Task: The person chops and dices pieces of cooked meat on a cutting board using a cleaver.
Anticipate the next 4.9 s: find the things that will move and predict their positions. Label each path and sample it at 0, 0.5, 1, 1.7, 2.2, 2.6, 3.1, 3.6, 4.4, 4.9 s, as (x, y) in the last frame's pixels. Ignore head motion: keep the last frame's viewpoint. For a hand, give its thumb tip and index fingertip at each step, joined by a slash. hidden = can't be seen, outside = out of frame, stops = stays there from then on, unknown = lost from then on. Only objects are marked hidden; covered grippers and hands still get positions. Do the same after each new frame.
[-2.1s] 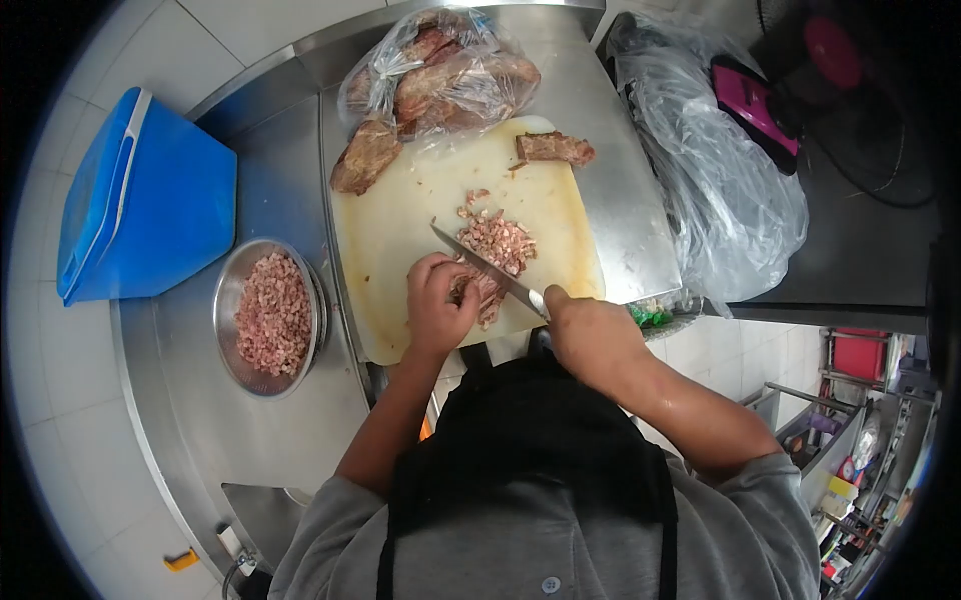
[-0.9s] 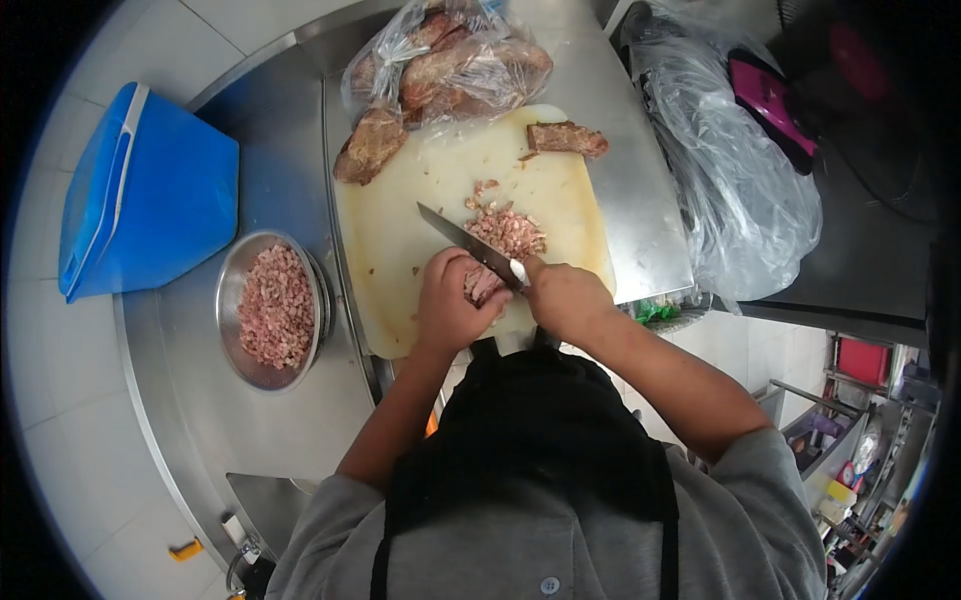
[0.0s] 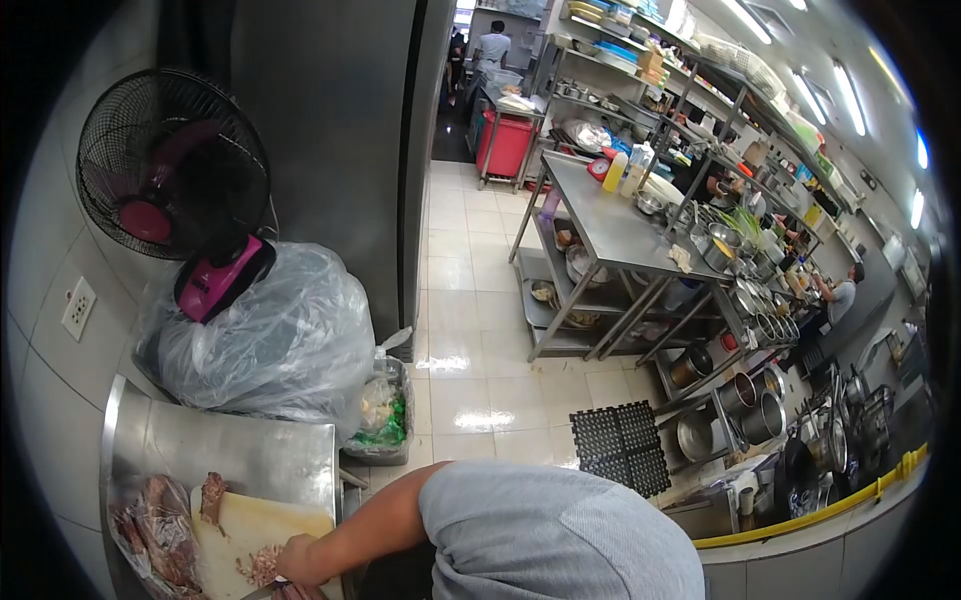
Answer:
steel cleaver: (263, 591) (265, 592) (269, 582) (258, 587) (274, 586) (272, 586) (270, 588) (277, 589) (284, 591) (273, 592)
right hand: (323, 582)/(307, 574) (319, 578)/(307, 574) (307, 585)/(302, 575) (285, 565)/(283, 560) (305, 567)/(303, 562) (299, 573)/(297, 569) (299, 568)/(296, 564) (305, 572)/(303, 567) (312, 574)/(311, 571) (300, 575)/(296, 570)

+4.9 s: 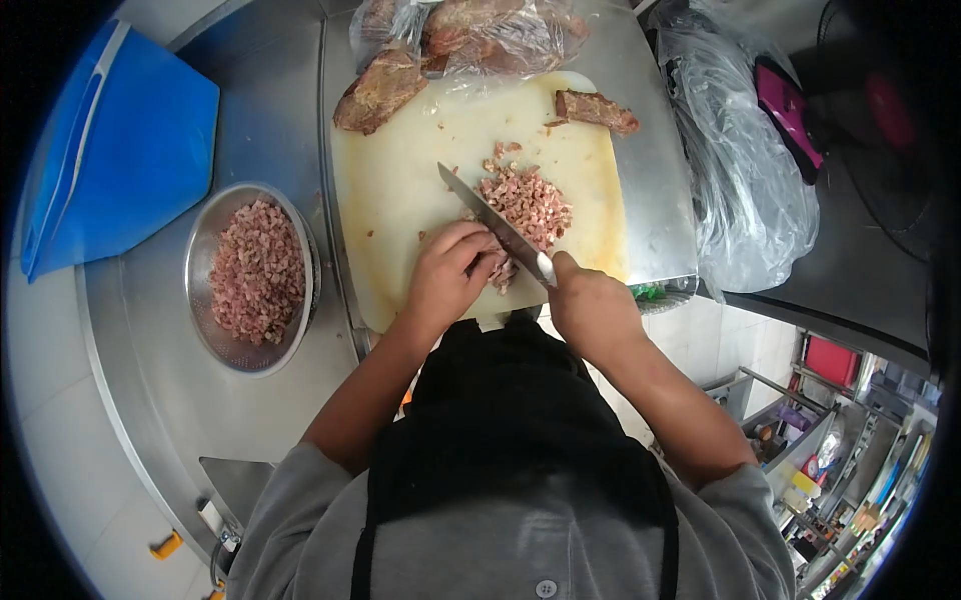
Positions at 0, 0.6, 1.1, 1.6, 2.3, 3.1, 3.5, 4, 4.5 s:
steel cleaver: (505, 232) (495, 246) (508, 264) (511, 267) (486, 254) (494, 264) (478, 256) (471, 254) (472, 267)
bunch of cooked meat strips: (499, 267) (494, 267) (490, 271) (492, 275) (479, 276) (472, 275) (473, 275) (467, 275) (465, 280)
left hand: (494, 255)/(489, 244) (482, 252)/(481, 244) (475, 255)/(475, 248) (480, 260)/(481, 252) (472, 263)/(474, 255) (459, 262)/(463, 258) (458, 265)/(461, 261) (455, 277)/(457, 272) (460, 289)/(464, 286)
right hand: (564, 286)/(566, 278) (553, 305)/(553, 296) (571, 321)/(573, 316) (580, 323)/(581, 315) (547, 310)/(546, 299) (565, 320)/(563, 307) (550, 306)/(546, 291) (543, 302)/(536, 285) (543, 318)/(539, 306)

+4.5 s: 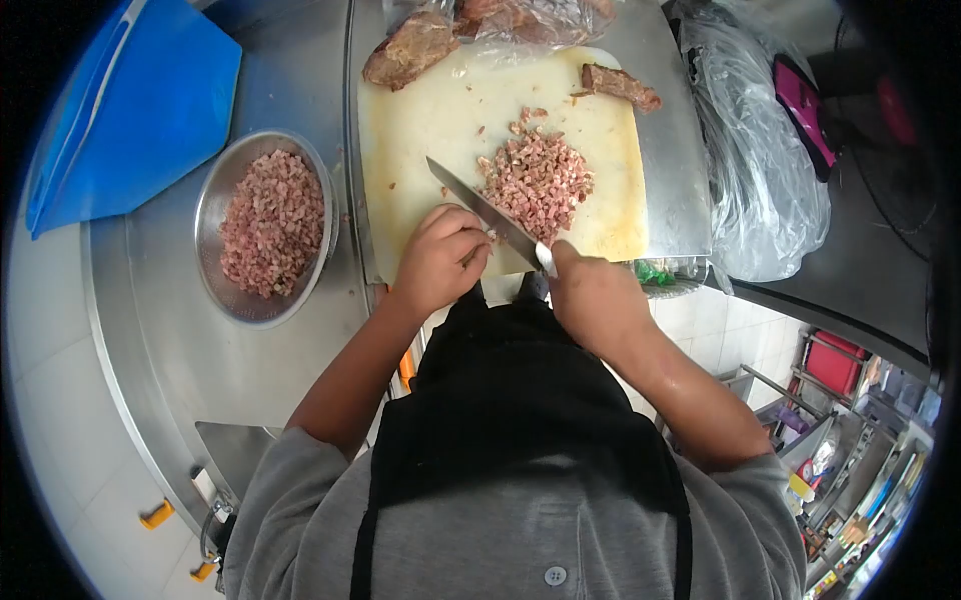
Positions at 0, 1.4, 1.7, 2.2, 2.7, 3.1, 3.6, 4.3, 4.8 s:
steel cleaver: (497, 220) (497, 203) (494, 209) (486, 211) (483, 211) (480, 214) (580, 181) (595, 248) (575, 261)
small heap of diced meat: (536, 181) (536, 181) (536, 181) (536, 181) (536, 181) (536, 181) (523, 197) (535, 173) (531, 159)
left hand: (482, 243)/(487, 239) (488, 235)/(491, 225) (486, 237)/(480, 233) (477, 242)/(471, 241) (478, 245)/(475, 244) (473, 248)/(469, 240) (476, 220)/(470, 197) (599, 220)/(557, 159) (575, 193)/(560, 157)
right hand: (566, 274)/(562, 264) (564, 246)/(563, 235) (568, 257)/(563, 248) (546, 265)/(552, 256) (549, 260)/(553, 248) (553, 266)/(550, 254) (618, 241)/(635, 235) (610, 281)/(609, 283) (585, 288)/(591, 290)

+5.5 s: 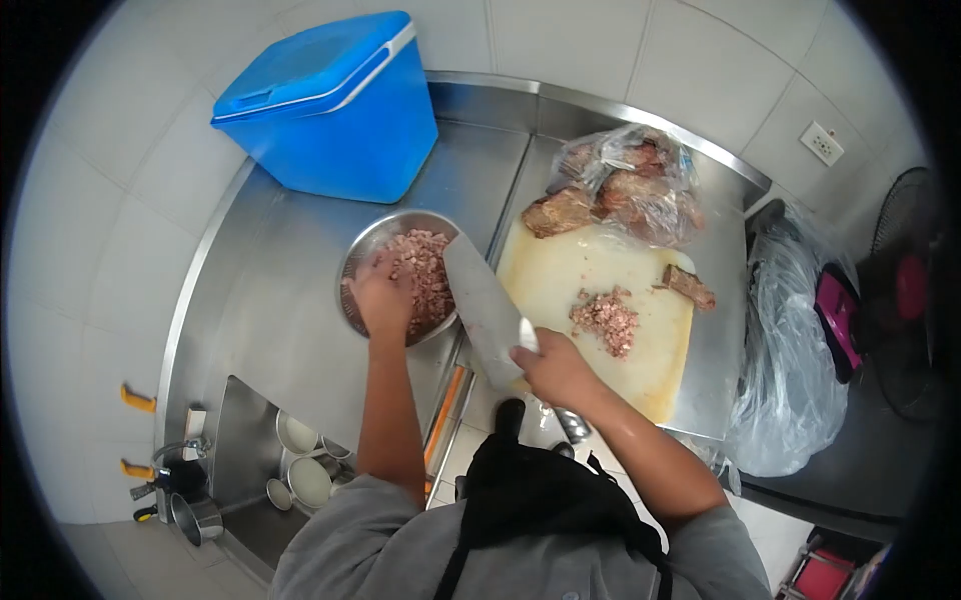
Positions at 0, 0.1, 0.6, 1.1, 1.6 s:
steel cleaver: (490, 315) (533, 328) (662, 381) (609, 344) (514, 351)
small heap of diced meat: (605, 318) (605, 318) (605, 318) (604, 317) (474, 280)
left hand: (397, 271)/(388, 254) (398, 264)/(390, 246) (589, 290)/(565, 256) (628, 340)/(629, 303) (521, 289)/(514, 270)
right hand: (514, 348)/(523, 355) (557, 367)/(562, 376) (656, 413)/(655, 420) (606, 368)/(608, 379) (523, 356)/(530, 355)

